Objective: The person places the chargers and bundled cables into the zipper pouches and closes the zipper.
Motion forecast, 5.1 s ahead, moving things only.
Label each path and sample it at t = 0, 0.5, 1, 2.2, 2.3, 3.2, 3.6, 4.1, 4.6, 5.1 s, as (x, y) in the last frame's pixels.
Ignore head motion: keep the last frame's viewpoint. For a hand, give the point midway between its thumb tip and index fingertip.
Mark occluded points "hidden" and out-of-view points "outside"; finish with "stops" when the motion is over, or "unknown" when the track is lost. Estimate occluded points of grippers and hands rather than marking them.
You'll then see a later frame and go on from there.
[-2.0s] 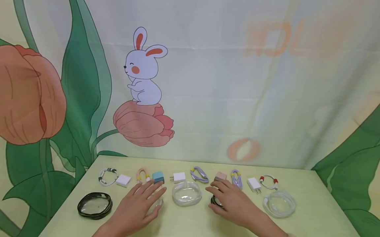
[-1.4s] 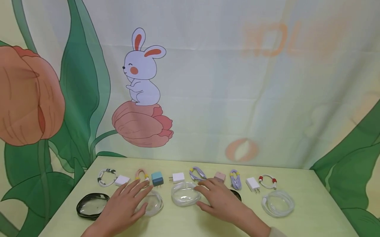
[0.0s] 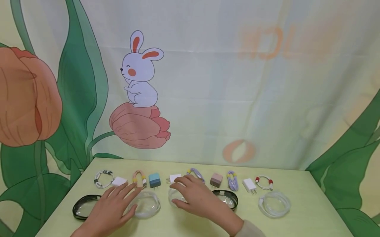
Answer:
black-rimmed clear zipper pouch: (87, 207) (87, 207) (87, 207) (87, 207) (87, 207) (95, 207) (91, 207) (89, 207) (81, 206) (81, 208)
coiled white cable with dark ties: (104, 178) (104, 178) (104, 178) (104, 178) (104, 178) (104, 178) (104, 178) (103, 179) (102, 187) (106, 194)
left hand: (142, 188) (137, 189) (129, 188) (108, 200) (106, 201) (101, 201) (100, 200) (97, 205) stops
right hand: (170, 184) (165, 184) (158, 185) (135, 185) (134, 184) (117, 181) (116, 178) (111, 184) (115, 188) (121, 190)

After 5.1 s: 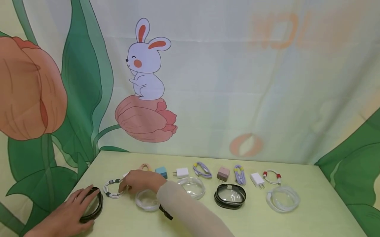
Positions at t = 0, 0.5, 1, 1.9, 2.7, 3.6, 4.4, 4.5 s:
black-rimmed clear zipper pouch: (91, 205) (92, 207) (94, 207) (103, 204) (111, 199) (107, 199) (104, 197) (103, 197)
coiled white cable with dark ties: (113, 188) (113, 190) (110, 190) (115, 188) (122, 196) hidden hidden hidden
left hand: (104, 197) (105, 197) (106, 195) (113, 189) (119, 185) (115, 188) (111, 187) (111, 187)
right hand: (128, 183) (125, 185) (116, 183) (121, 181) (127, 190) (117, 191) stops

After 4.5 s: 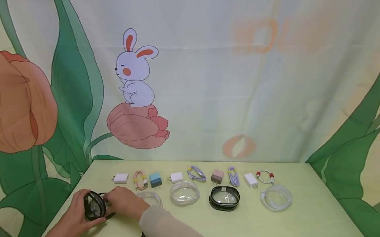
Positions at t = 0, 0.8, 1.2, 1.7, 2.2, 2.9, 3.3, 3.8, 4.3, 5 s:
white charger plug: (121, 178) (121, 178) (120, 178) (119, 179) (119, 183) (118, 184) (117, 186) (115, 190) (114, 196) (104, 204)
left hand: (104, 195) (107, 196) (109, 194) stops
right hand: (111, 200) (123, 172) (125, 173) (125, 173) (126, 176) (124, 176) (122, 178) (120, 182) (118, 188) (115, 194)

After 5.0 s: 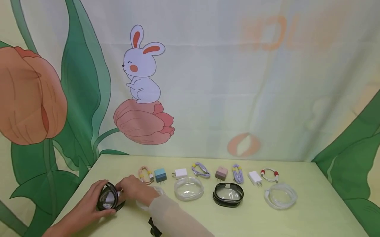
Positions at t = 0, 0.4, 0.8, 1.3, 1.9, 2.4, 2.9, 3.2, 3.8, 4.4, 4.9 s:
left hand: (117, 187) (118, 184) (110, 190) (117, 190) (122, 197) (116, 198) (113, 193) (121, 188) (117, 193) stops
right hand: (121, 188) (123, 186) (130, 181) (130, 181) (128, 182) (129, 181) (131, 180) (131, 179) (124, 183) (125, 185) (129, 188)

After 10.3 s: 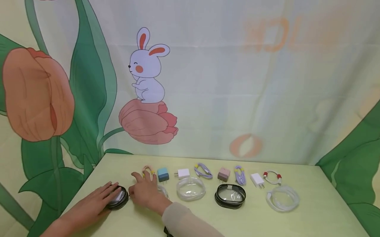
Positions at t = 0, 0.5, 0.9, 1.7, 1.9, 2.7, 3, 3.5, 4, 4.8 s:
black-rimmed clear zipper pouch: (116, 197) (116, 196) (117, 197) (117, 193) (118, 192) (113, 190) stops
white-rimmed clear zipper pouch: (160, 194) (160, 194) (160, 194) (160, 194) (160, 194) (160, 194) (153, 198) (154, 200) (154, 202) (150, 205)
left hand: (120, 190) (121, 190) (121, 190) (121, 186) (122, 185) (153, 189) (156, 191) (154, 193) (160, 193) (155, 196)
right hand: (133, 187) (130, 192) (130, 192) (125, 192) (132, 186) (167, 169) (168, 171) (168, 171) (168, 170) (159, 166)

